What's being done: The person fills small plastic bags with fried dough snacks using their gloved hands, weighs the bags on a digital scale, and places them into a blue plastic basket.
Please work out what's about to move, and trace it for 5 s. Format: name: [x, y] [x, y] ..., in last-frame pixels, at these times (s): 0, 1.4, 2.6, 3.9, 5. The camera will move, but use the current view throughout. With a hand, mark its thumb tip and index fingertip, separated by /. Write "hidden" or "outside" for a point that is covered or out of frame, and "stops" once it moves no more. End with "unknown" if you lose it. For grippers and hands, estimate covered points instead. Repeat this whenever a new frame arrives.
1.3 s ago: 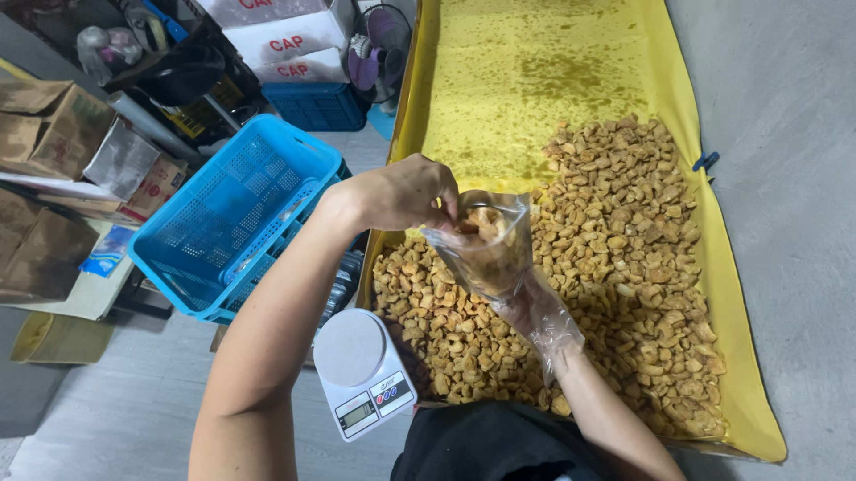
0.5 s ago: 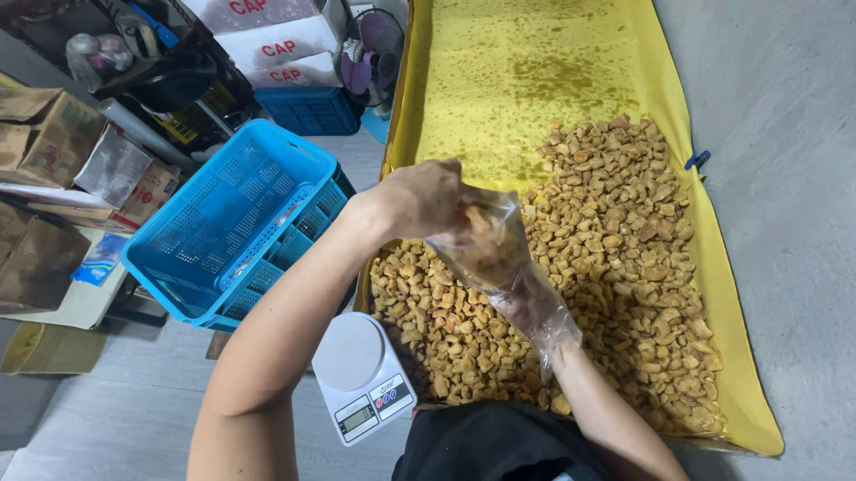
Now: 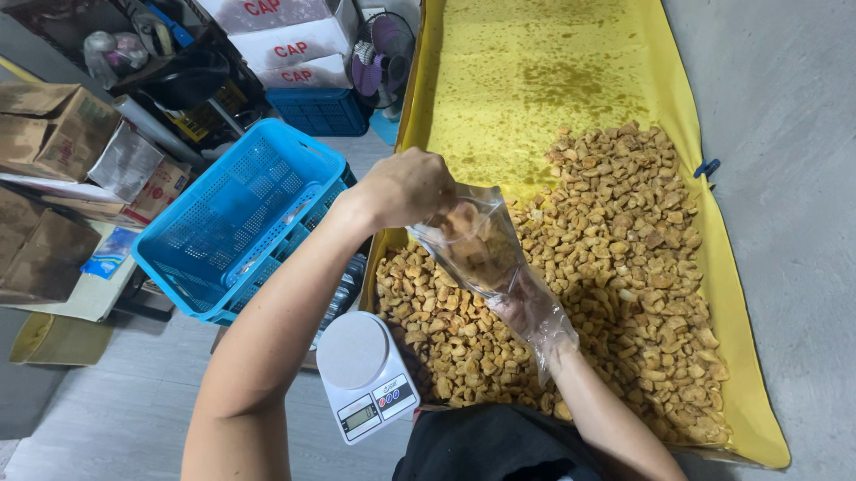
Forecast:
clear pouch full of fried snacks: [473, 243] [476, 353] [466, 360] [408, 355] [280, 187]
left hand: [456, 203]/[456, 203] [479, 289]/[455, 287] [443, 295]/[442, 286] [367, 305]/[381, 304] [282, 192]/[284, 173]
right hand: [520, 266]/[497, 254] [503, 281]/[487, 271] [488, 294]/[479, 283] [408, 291]/[398, 294] [284, 169]/[278, 166]

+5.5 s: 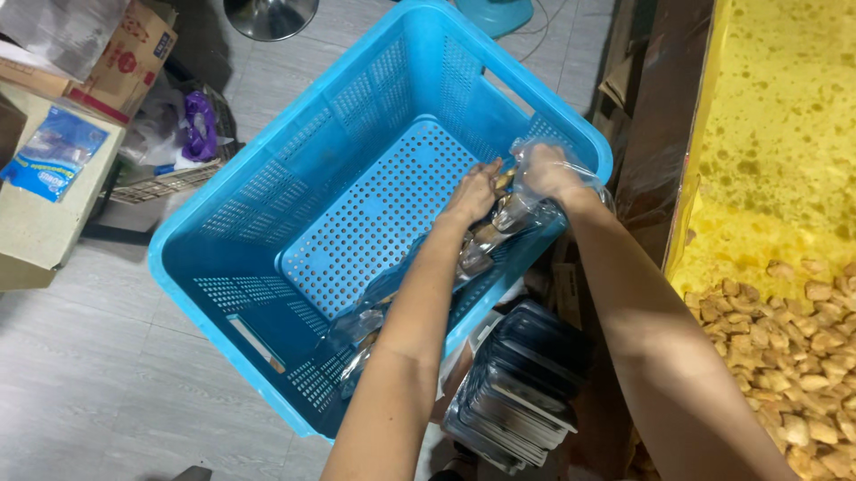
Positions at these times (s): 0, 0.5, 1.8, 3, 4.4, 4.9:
clear pouch full of fried snacks: [506, 184] [488, 207] hidden hidden hidden hidden
silver-backed plastic pouch: hidden hidden hidden [437, 417] [852, 439] outside
left hand: [494, 178]/[499, 158] [458, 261]/[448, 270] [429, 431]/[384, 418] [432, 430]/[428, 406] outside outside
right hand: [528, 170]/[514, 152] [600, 197]/[593, 181] outside [685, 447]/[639, 416] outside outside

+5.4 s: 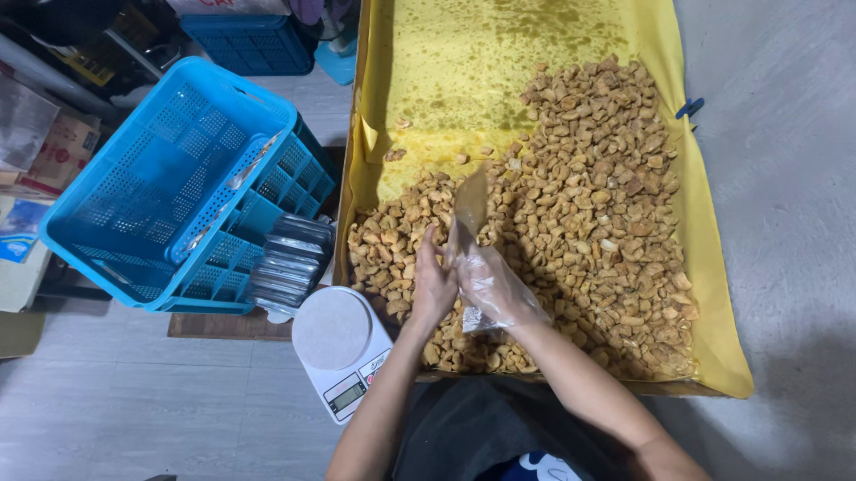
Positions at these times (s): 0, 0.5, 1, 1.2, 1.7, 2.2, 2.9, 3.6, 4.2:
silver-backed plastic pouch: [467, 220] [470, 245] [462, 255] [462, 251] [481, 239] [440, 218] [345, 253] [401, 243] [465, 230]
handful of fried dough snacks: hidden hidden hidden hidden hidden hidden [412, 278] [476, 241] [475, 211]
left hand: [462, 268]/[437, 225] [405, 257]/[406, 258] [418, 242]/[422, 252] [415, 238]/[415, 229] [408, 232]/[421, 237] [428, 247]/[442, 234] [333, 279]/[323, 235] [396, 264]/[390, 219] [473, 254]/[450, 214]
right hand: [460, 251]/[450, 246] [520, 257]/[517, 246] [500, 267]/[492, 251] [496, 262]/[488, 247] [529, 242]/[521, 233] [441, 241]/[439, 226] [428, 299]/[407, 260] [479, 227]/[461, 200] [489, 186]/[484, 167]

